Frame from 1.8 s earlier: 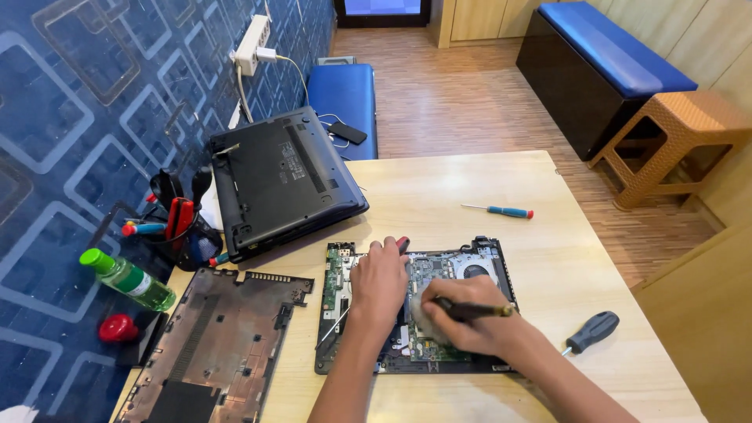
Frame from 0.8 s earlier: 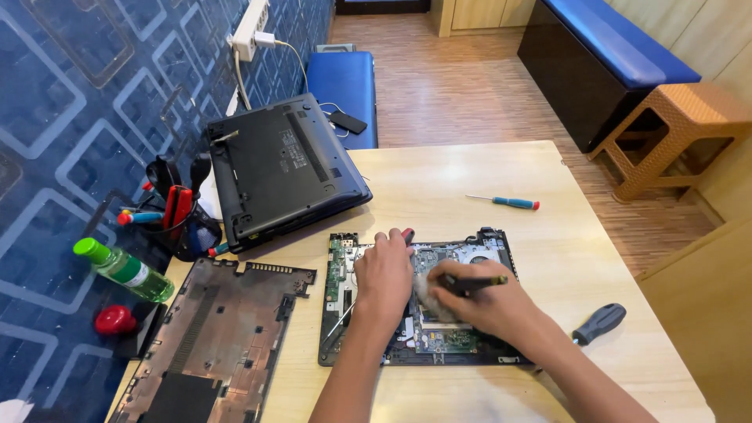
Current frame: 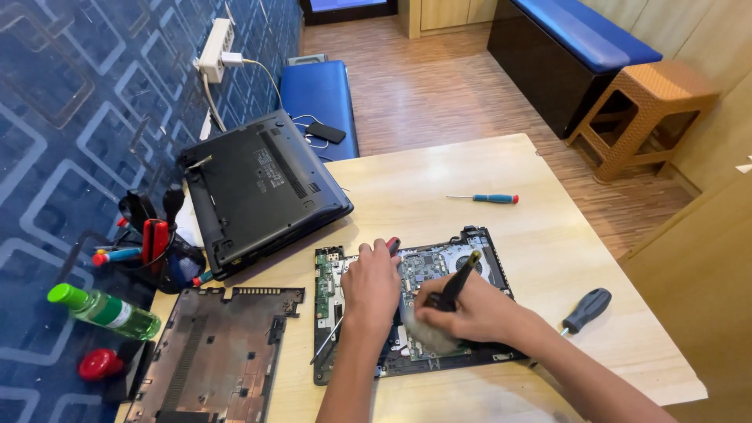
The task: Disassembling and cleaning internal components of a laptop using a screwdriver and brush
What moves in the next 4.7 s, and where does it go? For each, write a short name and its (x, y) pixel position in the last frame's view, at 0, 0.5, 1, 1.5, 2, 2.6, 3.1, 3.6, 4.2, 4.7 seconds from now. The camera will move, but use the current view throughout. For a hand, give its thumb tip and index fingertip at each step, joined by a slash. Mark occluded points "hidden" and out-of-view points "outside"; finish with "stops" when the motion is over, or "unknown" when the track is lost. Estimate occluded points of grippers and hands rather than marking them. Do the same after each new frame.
black-handled brush: (445, 300) (443, 282) (525, 222) (528, 254) (534, 249) stops
long red-handled screwdriver: (392, 247) (390, 245) (411, 238) (346, 230) (324, 292) (253, 367) outside outside (267, 309) (272, 312)
laptop bottom cover: (215, 356) (215, 356) (215, 356) (215, 356) (215, 356) (215, 356) outside (334, 259) (492, 222) (530, 280)
left hand: (396, 259)/(382, 253) (393, 258)/(381, 252) (398, 253)/(407, 233) (359, 231)/(351, 222) (326, 248)/(337, 236) (275, 332)/(297, 334) outside (196, 403)/(207, 384) (277, 311)/(268, 296) (311, 261)/(327, 243)
right hand: (417, 312)/(420, 319) (433, 285)/(434, 286) (534, 223)/(526, 208) (564, 264)/(540, 249) (561, 259)/(560, 248) (472, 316)/(478, 281) outside (456, 238)/(473, 191) (601, 240)/(601, 237) (537, 174)/(526, 173)

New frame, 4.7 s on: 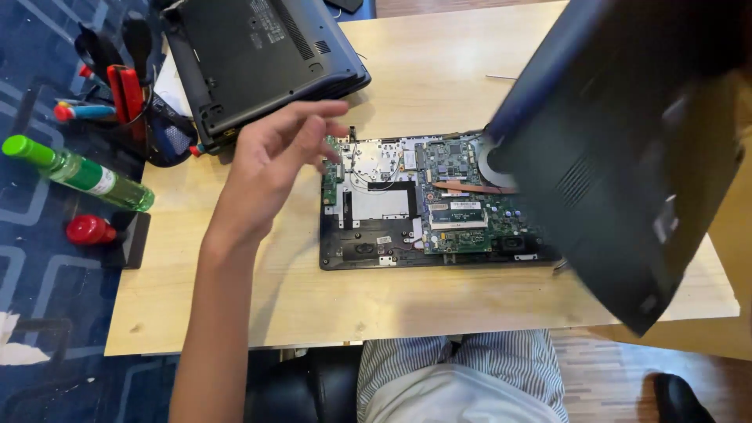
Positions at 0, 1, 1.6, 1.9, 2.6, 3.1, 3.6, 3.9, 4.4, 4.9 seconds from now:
long red-handled screwdriver: (274, 187) (293, 186) (293, 186) (293, 186) (293, 186) hidden hidden hidden hidden hidden
laptop bottom cover: (623, 159) (437, 184) (429, 189) (434, 195) (429, 181) (435, 173) (434, 169) (435, 172) (435, 174) (440, 179)
laptop base with motherboard: (435, 200) (435, 200) (435, 200) (433, 195) (430, 184) (432, 90) (434, 88) (440, 97) stops
left hand: (321, 119)/(342, 104) (337, 140)/(322, 133) (333, 141)/(332, 145) (343, 151)/(327, 141) (318, 117)/(320, 132) (300, 99)/(306, 113) (292, 110)/(284, 108) (286, 117)/(282, 119) (285, 118)/(284, 130) (287, 107)/(286, 127)
right hand: (662, 8)/(642, 10) (527, 150)/(546, 118) (525, 154)/(539, 129) (535, 164)/(546, 140) (536, 103)/(545, 120) (582, 82)/(595, 59) (600, 89)/(650, 57) (623, 93)/(654, 91) (618, 107)/(630, 115) (603, 129)/(584, 113)

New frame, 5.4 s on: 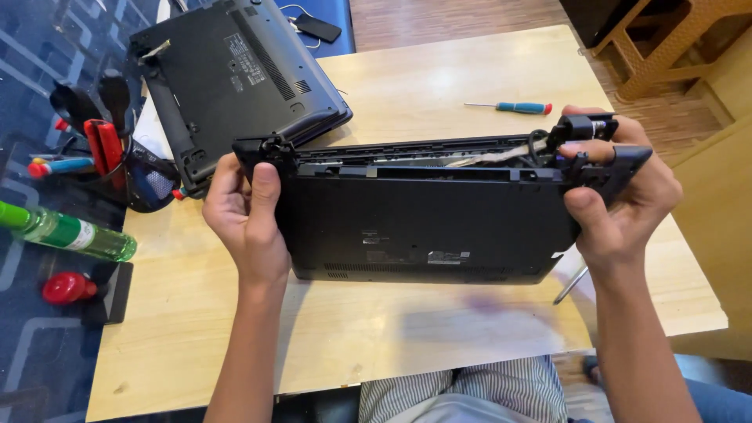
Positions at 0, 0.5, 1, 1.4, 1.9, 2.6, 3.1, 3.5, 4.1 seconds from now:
laptop bottom cover: (423, 226) (426, 226) (419, 221) (424, 231) (421, 230) (415, 202) (422, 208) (427, 224) (485, 183)
laptop base with motherboard: (421, 152) (428, 153) (421, 155) (433, 169) (427, 167) (419, 132) (427, 215) (445, 235) (429, 259)
left hand: (264, 164)/(269, 172) (266, 164)/(274, 169) (244, 175)/(245, 204) (243, 190)/(249, 194) (243, 185)/(250, 194) (251, 157)/(257, 168) (315, 148)/(302, 180) (439, 291)/(407, 171) (439, 224)/(441, 193)
right hand: (576, 190)/(567, 148) (584, 185)/(568, 147) (619, 202)/(573, 159) (601, 193)/(630, 68) (556, 164)/(557, 132) (556, 174)/(531, 114) (508, 141)/(501, 118) (500, 155)/(520, 168) (527, 264)/(553, 245)

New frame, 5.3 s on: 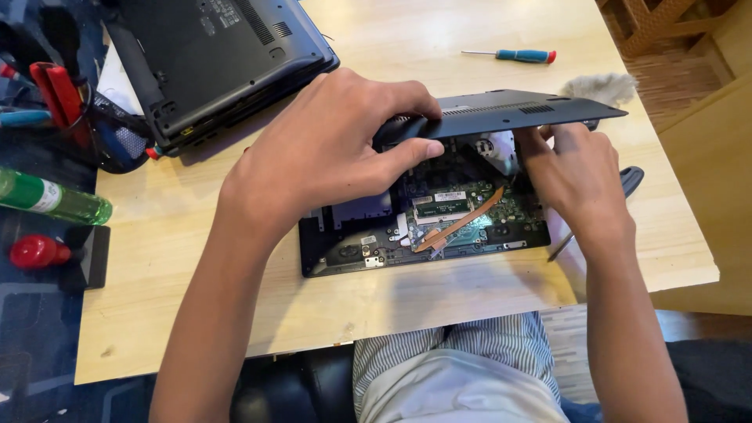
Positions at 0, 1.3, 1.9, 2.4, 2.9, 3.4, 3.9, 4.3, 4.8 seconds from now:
laptop bottom cover: (482, 114) (485, 111) (468, 81) (451, 97) (433, 105) stops
silver cooling fan: (497, 150) (471, 155) (472, 189) (463, 195) (473, 214) (477, 213) (477, 211) (462, 199) (487, 213)
copper heat pipe with heatsink: (470, 216) (492, 229) (498, 232) (490, 239) (495, 250) (495, 250) (495, 250) (495, 237) (509, 253)
small teal screwdriver with red cap: (515, 55) (515, 55) (515, 55) (515, 55) (515, 55) outside (572, 113) hidden hidden
left hand: (435, 147)/(432, 127) (440, 142)/(433, 124) (436, 104)/(414, 98) (462, 157)/(451, 139) (452, 175)/(450, 142) (477, 243)/(491, 186) (475, 246)/(494, 190) (464, 234)/(475, 182) (500, 249)/(486, 200)
right hand: (526, 132)/(524, 167) (499, 184)/(505, 164) (511, 187)/(493, 164) (488, 196)/(484, 161) (520, 186)/(505, 184) outside (559, 103)/(556, 91) (498, 206)/(496, 169) (528, 215)/(504, 200)

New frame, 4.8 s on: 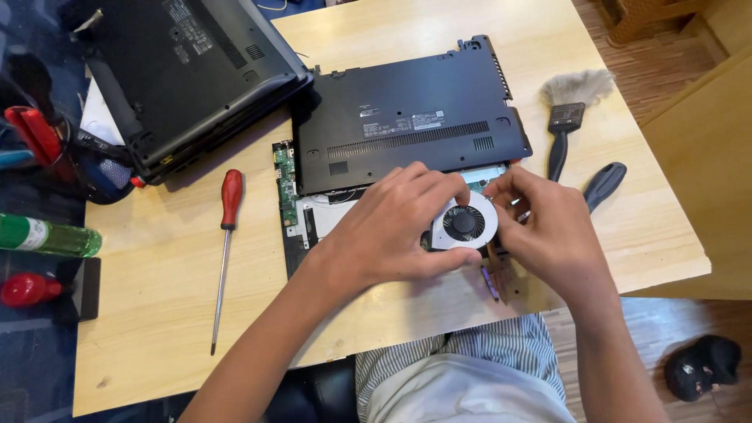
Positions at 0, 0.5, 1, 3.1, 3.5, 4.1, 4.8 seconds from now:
laptop bottom cover: (403, 118) (403, 118) (403, 118) hidden (211, 47) (207, 56) (197, 77)
silver cooling fan: (463, 222) (456, 192) (472, 214) (473, 241) (471, 239) (469, 222) (453, 187)
copper heat pipe with heatsink: (492, 258) (464, 240) (472, 158) (480, 201) (476, 193) (485, 179) (494, 173)
left hand: (476, 259)/(461, 210) (474, 223)/(446, 184) (485, 253)/(475, 200) unknown
right hand: (507, 220)/(485, 205) (495, 199)/(471, 157) (501, 201)/(483, 158) (491, 216)/(482, 182) (489, 213)/(480, 180) (490, 196)/(480, 164) (494, 178)/(490, 150)

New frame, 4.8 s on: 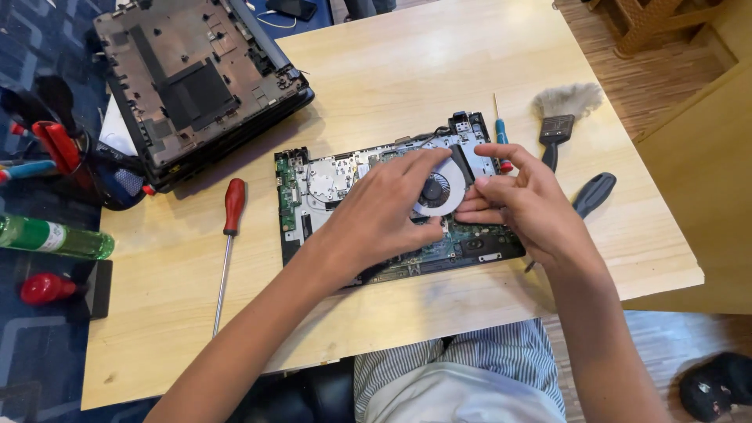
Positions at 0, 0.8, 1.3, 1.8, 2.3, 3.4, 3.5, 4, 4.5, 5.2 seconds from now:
silver cooling fan: (436, 188) (408, 199) (403, 201) (432, 172) (442, 145) (447, 158) (447, 158) (454, 158) stops
copper heat pipe with heatsink: (465, 172) (458, 185) (451, 188) (429, 187) (429, 187) (424, 177) (424, 177) (434, 179) (443, 176) (444, 170)
left hand: (435, 221)/(446, 151) (395, 231)/(420, 177) (392, 229)/(416, 181) (411, 190)/(451, 142) (422, 153)/(423, 129) (447, 159)/(446, 137) (447, 160)/(448, 138) (442, 156)/(450, 144) (468, 176)/(456, 145) (466, 169)/(450, 136)
right hand: (477, 180)/(475, 154) (485, 164)/(489, 143) (485, 167)/(484, 145) (455, 166)/(448, 136) (463, 159)/(470, 133) (489, 161)/(475, 151) (489, 160)/(475, 148) (493, 162)/(477, 146) (487, 167)/(475, 143) (497, 174)/(477, 151)

